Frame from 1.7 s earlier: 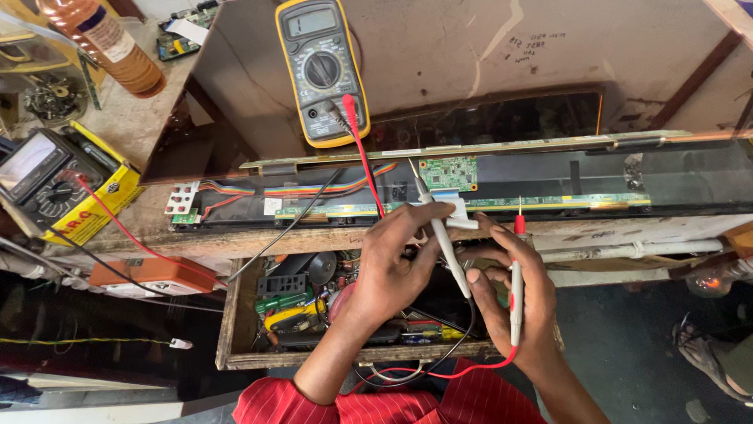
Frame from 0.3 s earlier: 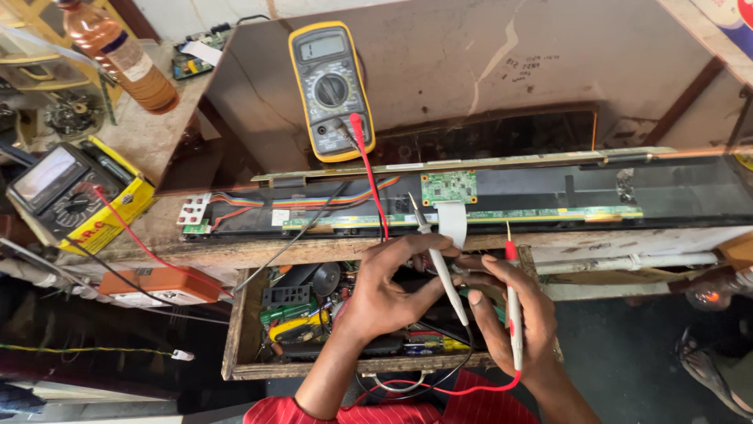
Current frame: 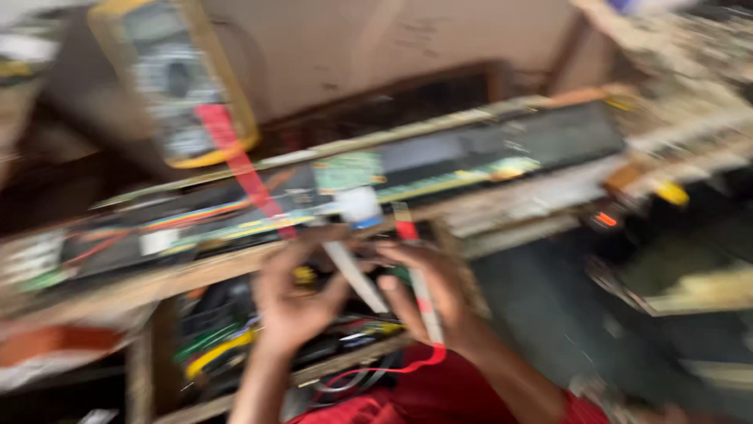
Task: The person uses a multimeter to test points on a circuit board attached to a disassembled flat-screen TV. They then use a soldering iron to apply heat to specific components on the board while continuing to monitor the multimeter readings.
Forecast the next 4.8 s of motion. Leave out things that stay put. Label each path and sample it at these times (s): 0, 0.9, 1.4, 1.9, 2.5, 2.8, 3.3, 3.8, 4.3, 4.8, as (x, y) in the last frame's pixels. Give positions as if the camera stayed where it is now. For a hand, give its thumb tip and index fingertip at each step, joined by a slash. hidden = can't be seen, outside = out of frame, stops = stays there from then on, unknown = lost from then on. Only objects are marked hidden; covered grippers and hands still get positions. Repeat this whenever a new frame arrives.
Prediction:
grey multimeter probe with black lead: (353, 274) (296, 257) (309, 302) (359, 289) (348, 297) (344, 297) (336, 303) (346, 302) (354, 277) (352, 266)
red-tipped multimeter probe: (421, 286) (433, 284) (459, 295) (477, 282) (473, 287) (460, 274) (470, 272) (469, 274) (466, 287) (471, 289)
left hand: (354, 263)/(338, 231) (319, 259)/(311, 222) (358, 249)/(355, 217) (399, 265)/(391, 202) (382, 262)/(376, 223) (377, 267)/(367, 230) (377, 268)/(363, 230) (380, 270)/(376, 236) (383, 260)/(369, 227) (362, 238)/(358, 213)
right hand: (387, 281)/(390, 247) (403, 277)/(403, 245) (425, 292)/(421, 249) (464, 278)/(444, 221) (463, 273)/(444, 223) (449, 275)/(436, 228) (462, 274)/(442, 224) (462, 279)/(442, 229) stops

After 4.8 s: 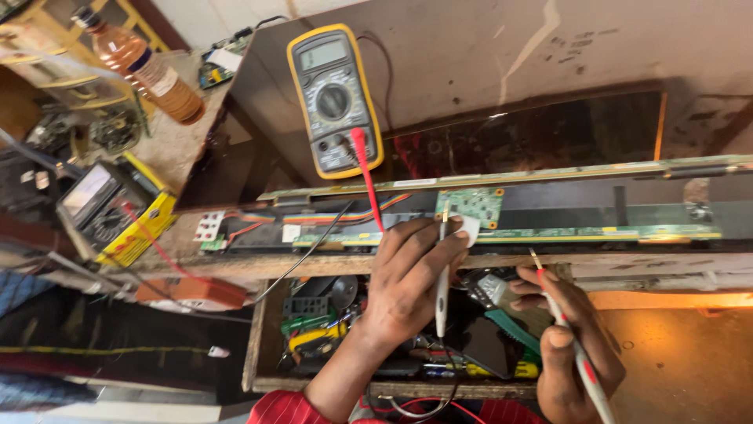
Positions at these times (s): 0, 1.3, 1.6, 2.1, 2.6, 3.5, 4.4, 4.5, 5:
grey multimeter probe with black lead: (442, 283) (435, 286) (433, 286) (442, 280) (444, 276) (447, 274) (444, 266) (442, 269) (434, 335)
red-tipped multimeter probe: (573, 344) (571, 341) (569, 338) (567, 323) (575, 314) (585, 304) (572, 323) (573, 323) (572, 329)
white flat ribbon cable with blue end: (467, 230) (466, 238) (468, 240) (470, 250) (466, 260) hidden (466, 232) (466, 232) (458, 237)
left hand: (458, 256)/(460, 233) (458, 257)/(451, 235) (454, 265)/(454, 234) (442, 263)/(455, 236) (445, 260)/(454, 236) (444, 253)/(462, 239) (444, 260)/(462, 230) (441, 267)/(459, 238) (484, 315)/(485, 282)
right hand: (559, 329)/(548, 272) (558, 328)/(544, 271) (555, 323)/(544, 269) (569, 333)/(546, 270) (589, 284)/(539, 284) (583, 279)/(547, 291) (592, 347)/(555, 284) (598, 348)/(558, 283) (577, 328)/(564, 282)

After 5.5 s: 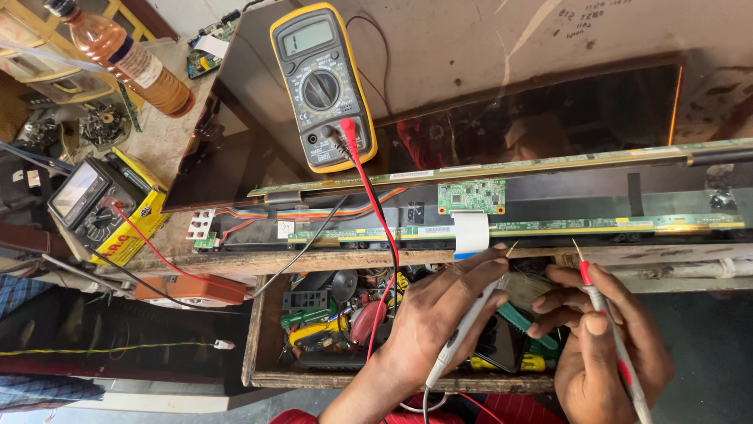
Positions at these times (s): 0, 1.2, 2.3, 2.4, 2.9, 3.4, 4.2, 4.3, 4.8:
grey multimeter probe with black lead: (467, 322) (441, 340) (447, 330) (443, 330) (441, 335) (445, 329) (456, 335) (452, 346) (422, 366)
red-tipped multimeter probe: (612, 339) (550, 312) hidden hidden (604, 321) (653, 322) (698, 343) (692, 336) (690, 342)
white flat ribbon cable with blue end: (471, 233) (448, 220) (456, 217) (454, 220) (459, 221) (457, 219) (458, 223) (458, 227) (476, 232)
left hand: (501, 298)/(497, 263) (462, 291)/(459, 254) (453, 291)/(465, 259) (451, 292)/(462, 260) (468, 296)/(464, 261) (478, 295)/(468, 257) (486, 307)/(481, 269) (488, 311)/(481, 276) (465, 324)/(459, 291)
right hand: (601, 311)/(591, 272) (513, 277)/(524, 226) (555, 294)/(557, 258) (556, 294)/(557, 258) (572, 305)/(574, 249) (674, 339)/(658, 245) (673, 296)/(721, 267) (665, 292)/(706, 269) (665, 296)/(696, 269)

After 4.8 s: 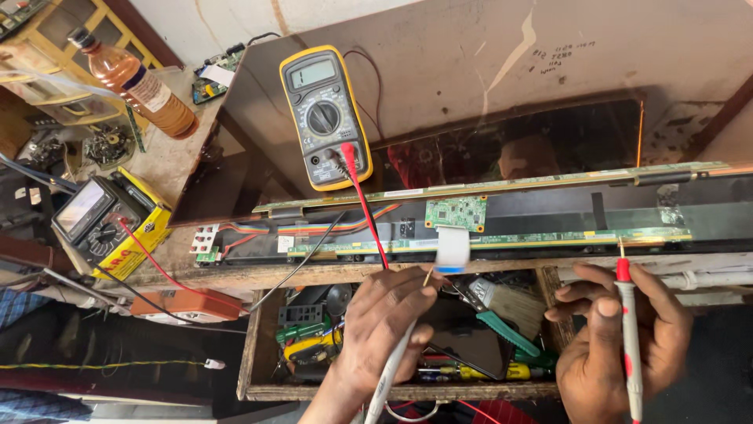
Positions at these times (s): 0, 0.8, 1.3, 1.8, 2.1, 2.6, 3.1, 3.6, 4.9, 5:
grey multimeter probe with black lead: (394, 359) (398, 327) (402, 322) (436, 323) (461, 310) (488, 319) (488, 328) (493, 325) (500, 321) (499, 320)
red-tipped multimeter probe: (629, 336) (613, 323) (609, 333) (617, 344) (617, 335) (608, 337) (589, 310) (603, 328) (606, 312) (605, 311)
left hand: (434, 322)/(427, 292) (441, 297)/(445, 258) (442, 290)/(443, 254) (479, 297)/(473, 265) (500, 281)/(499, 256) (524, 288)/(523, 264) (518, 295)/(519, 277) (526, 286)/(530, 265) stops
right hand: (607, 296)/(634, 272) (582, 296)/(612, 271) (577, 298)/(600, 272) (575, 300)/(582, 281) (572, 293)/(586, 273) (562, 290)/(578, 268) (558, 294)/(574, 276) (559, 284)/(574, 261) (548, 265)/(559, 249) (547, 266)/(557, 248)

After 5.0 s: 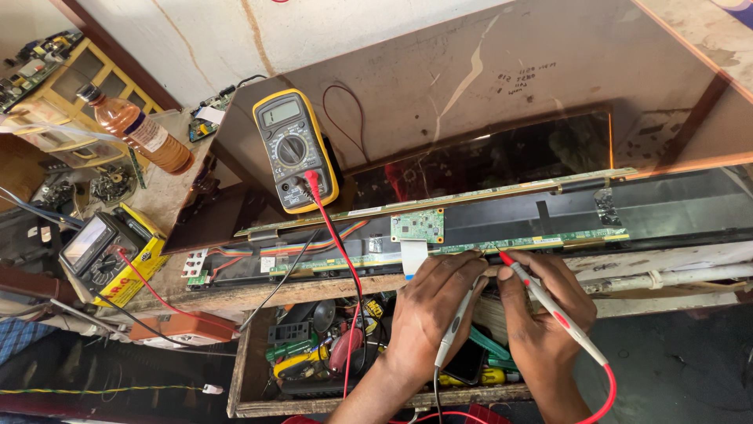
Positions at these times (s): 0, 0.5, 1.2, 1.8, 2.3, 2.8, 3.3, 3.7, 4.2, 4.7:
grey multimeter probe with black lead: (456, 318) (459, 316) (459, 321) (461, 320) (458, 324) (458, 322) (458, 321) (446, 319) (413, 263) (416, 256)
red-tipped multimeter probe: (553, 307) (553, 307) (553, 299) (555, 302) (555, 312) (555, 311) (552, 310) (565, 316) (530, 251) (532, 251)
left hand: (483, 284)/(483, 262) (484, 285)/(485, 262) (479, 296)/(479, 274) (477, 293)/(477, 273) (479, 292)/(483, 267) (480, 289)/(484, 264) (481, 288)/(483, 265) (479, 287)/(475, 264) (445, 227)/(434, 195) (461, 230)/(452, 205)
right hand: (502, 269)/(510, 252) (505, 269)/(513, 251) (512, 270)/(517, 252) (511, 270)/(516, 256) (511, 275)/(518, 258) (506, 270)/(514, 255) (506, 273)/(513, 257) (519, 272)/(531, 249) (501, 199)/(492, 170) (504, 203)/(499, 171)

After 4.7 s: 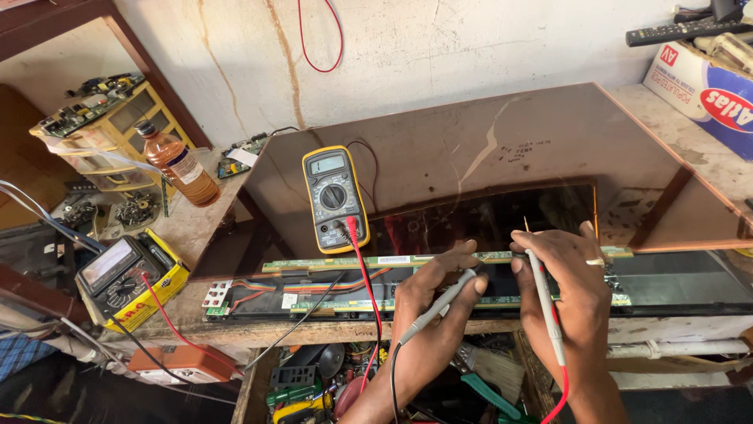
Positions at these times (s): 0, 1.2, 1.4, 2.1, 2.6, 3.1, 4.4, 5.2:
red-tipped multimeter probe: (546, 306) (540, 328) (543, 331) (546, 335) stops
left hand: (482, 284)/(473, 261) (477, 284)/(473, 268) (478, 285)/(474, 269) (480, 286)/(474, 271) (481, 287)/(474, 270) (481, 292)/(475, 274) stops
right hand: (518, 262)/(516, 233) (509, 287)/(523, 268) (509, 290)/(522, 268) stops

